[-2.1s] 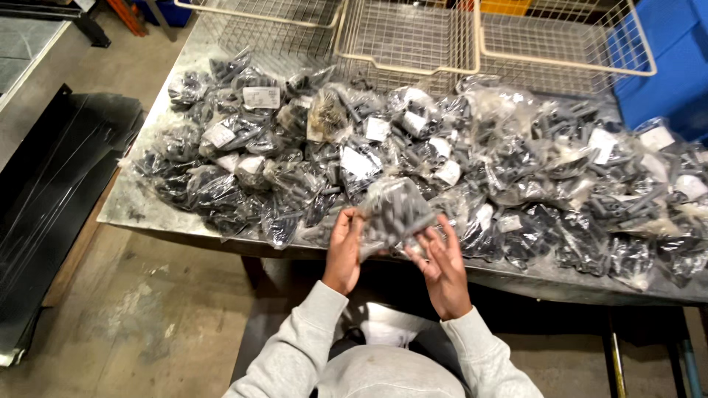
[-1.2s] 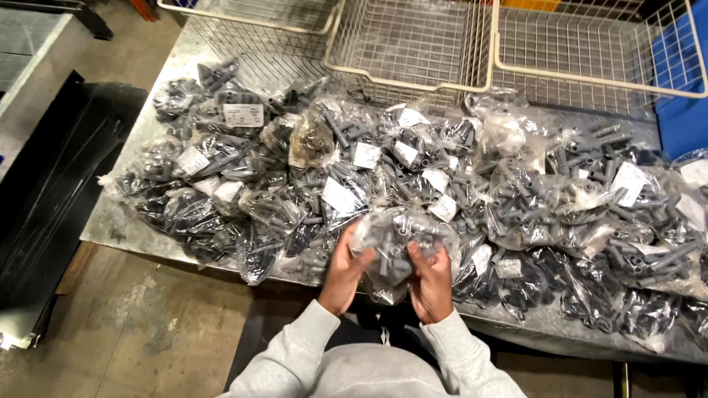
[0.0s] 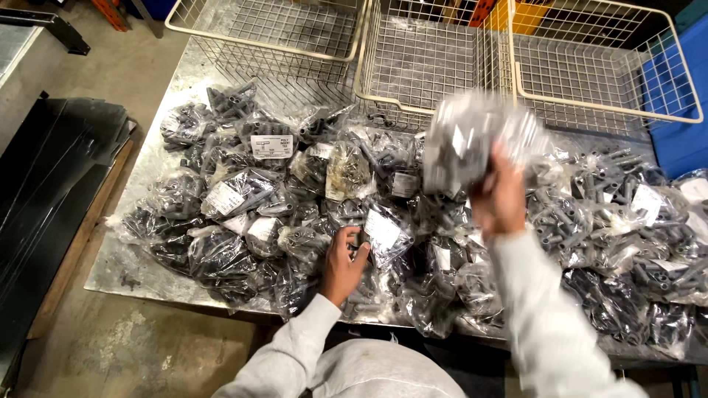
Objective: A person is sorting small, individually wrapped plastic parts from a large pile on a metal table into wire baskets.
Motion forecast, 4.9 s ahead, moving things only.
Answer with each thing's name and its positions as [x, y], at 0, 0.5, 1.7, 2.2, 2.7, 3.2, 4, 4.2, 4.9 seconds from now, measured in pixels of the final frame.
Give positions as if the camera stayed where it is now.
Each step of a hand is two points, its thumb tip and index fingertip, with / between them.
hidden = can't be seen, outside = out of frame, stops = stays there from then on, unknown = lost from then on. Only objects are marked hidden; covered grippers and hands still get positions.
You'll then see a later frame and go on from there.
clear bag of gray plastic fittings: [478, 142] [421, 90] stops
labeled clear bag of gray fittings: [382, 233] [380, 232] [424, 259] [422, 269] [435, 261] [465, 101] stops
labeled clear bag of gray fittings: [396, 169] [396, 169] [396, 169] [396, 169] [396, 169] [393, 171] [389, 174] [391, 174] [408, 227]
left hand: [366, 247]/[357, 233] [378, 243]/[363, 228] [408, 251]/[401, 238] [401, 262]/[394, 244] [414, 252]/[406, 236] [425, 161]/[409, 134] [385, 197]/[372, 193] [383, 190]/[381, 192] [365, 202]/[367, 201]
right hand: [494, 141]/[477, 127] [444, 186]/[436, 187] [468, 255]/[446, 256] [470, 269]/[452, 265] [468, 263]/[463, 250] [569, 132]/[568, 118] [449, 299]/[447, 285] [450, 298]/[447, 286] [469, 267]/[433, 246]

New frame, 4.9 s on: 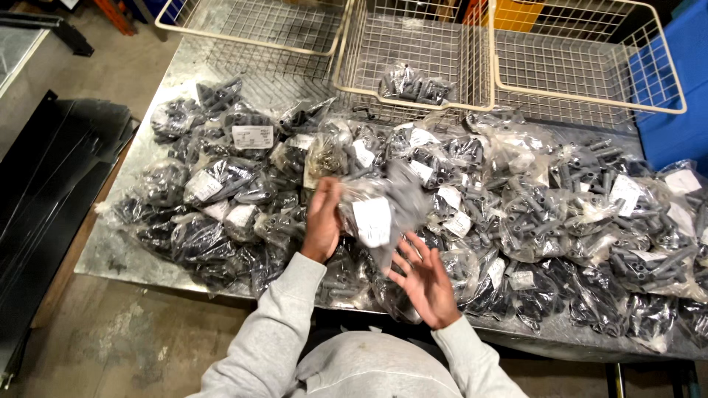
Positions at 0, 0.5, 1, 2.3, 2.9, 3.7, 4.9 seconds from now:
labeled clear bag of gray fittings: [382, 212] [384, 237] [393, 241] [375, 58] stops
yellow-stained bag of fittings: [326, 155] [326, 155] [326, 155] [332, 160] [346, 173] [396, 199] [487, 42]
left hand: [338, 187]/[342, 187] [343, 210]/[369, 207] [351, 231]/[348, 217] [332, 177]/[316, 158] [314, 166]/[328, 170] [365, 206]/[362, 192] [359, 278]/[345, 250]
right hand: [436, 249]/[406, 231] [418, 248]/[410, 238] [434, 258]/[409, 229] [393, 236]/[378, 234] [384, 224]/[383, 207] [414, 211]/[418, 210] [511, 41]/[485, 47]

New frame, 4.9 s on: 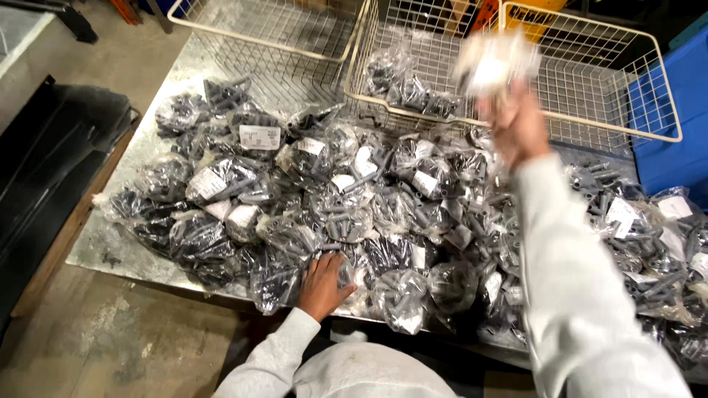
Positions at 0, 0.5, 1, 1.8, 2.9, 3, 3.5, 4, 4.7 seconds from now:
yellow-stained bag of fittings: [496, 64] [414, 55] stops
small clear bag of gray fittings: [337, 271] [333, 275] [353, 266] [373, 270] [330, 32] stops
small labeled bag of gray fittings: [290, 235] [290, 235] [290, 235] [290, 235] [295, 222] [296, 221] [315, 229] [357, 240] [343, 257]
left hand: [355, 288]/[342, 259] [347, 292]/[341, 264] [341, 251]/[335, 241] [346, 252]/[341, 247] [282, 170]/[279, 159] [310, 220]/[303, 198] [303, 235]/[300, 214] [324, 246]/[329, 235] [307, 258]/[301, 253]
right hand: [521, 67]/[494, 70] [385, 236]/[379, 223] [379, 273]/[372, 256] [398, 269]/[397, 254] [396, 128]/[379, 124] [385, 191]/[374, 210] [341, 258]/[326, 258] [378, 236]/[363, 228] [366, 246]/[349, 240]

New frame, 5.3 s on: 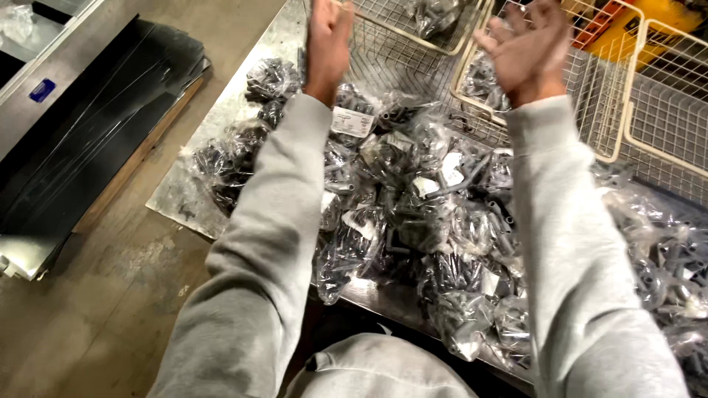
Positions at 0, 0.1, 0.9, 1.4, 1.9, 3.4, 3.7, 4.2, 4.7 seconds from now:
small labeled bag of gray fittings: [398, 151] [399, 134] outside stops
labeled clear bag of long gray fittings: [321, 165] [321, 165] [368, 192] [427, 236] [472, 246] [565, 83] stops
labeled clear bag of gray fittings: hidden hidden hidden hidden hidden [492, 222] [477, 229] [459, 243] [494, 171]
left hand: [349, 11]/outside [334, 34]/[324, 10] [372, 223]/[358, 178] [410, 234]/[407, 222] [462, 238]/[463, 224] [516, 213]/[514, 218] [519, 234]/[475, 211] [486, 252]/[448, 235] [592, 78]/[571, 44]
right hand: [532, 7]/[525, 10] [536, 27]/[526, 19] [395, 190]/[382, 181] [447, 244]/[444, 243] [521, 257]/[515, 254] [548, 244]/[560, 232] [541, 250]/[551, 233] [513, 261]/[505, 253] outside

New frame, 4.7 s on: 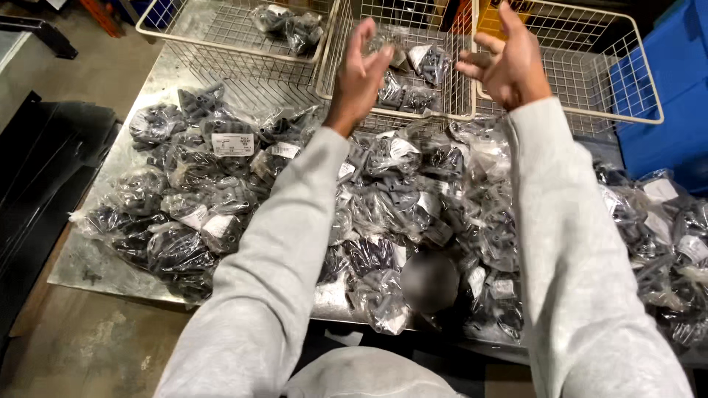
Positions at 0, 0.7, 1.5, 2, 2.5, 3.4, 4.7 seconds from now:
labeled clear bag of gray fittings: [396, 155] [410, 28] stops
small labeled bag of gray fittings: [374, 210] [364, 215] [377, 229] [349, 262] [278, 44] stops
labeled clear bag of dark gray fittings: [277, 161] [277, 161] [277, 161] [277, 161] [278, 163] [281, 167] [263, 196]
left hand: [387, 52]/[370, 29] [372, 227]/[373, 207] [347, 221]/[354, 208] [314, 245]/[320, 244] [228, 90]/[204, 59] [284, 171]/[286, 162] [238, 191]/[239, 180]
right hand: [501, 11]/[496, 20] [401, 259]/[397, 252] [391, 238]/[390, 231] [355, 260]/[357, 249] [311, 70]/[317, 69] [323, 263]/[320, 261] [284, 188]/[287, 187]

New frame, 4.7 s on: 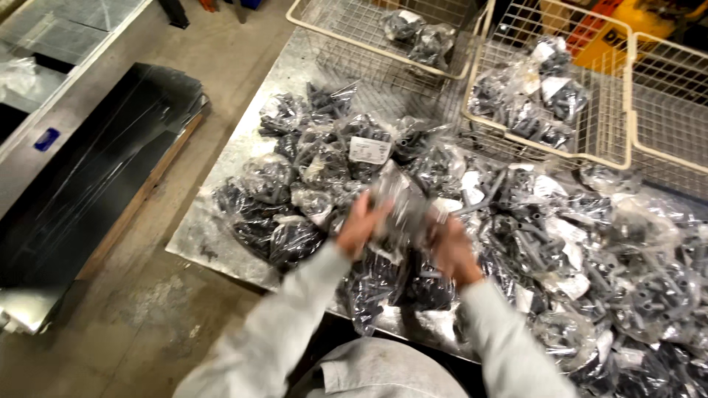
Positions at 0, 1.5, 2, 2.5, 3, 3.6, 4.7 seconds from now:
labeled clear bag of dark gray fittings: [399, 210] [468, 49] hidden hidden hidden hidden hidden
small labeled bag of gray fittings: hidden [432, 253] [468, 273] [470, 297] [459, 286] [430, 248] [386, 20]
left hand: [389, 203]/[377, 189] [436, 218]/[432, 220] [496, 279]/[472, 257] [502, 310]/[495, 299] [468, 291]/[465, 288] [393, 273]/[392, 259] [371, 146]/[359, 133]
right hand: [429, 208]/[430, 207] [469, 257]/[460, 250] [565, 285]/[542, 271] [543, 304]/[524, 291] [518, 302]/[504, 285] [462, 241]/[449, 232] [439, 260]/[431, 253]

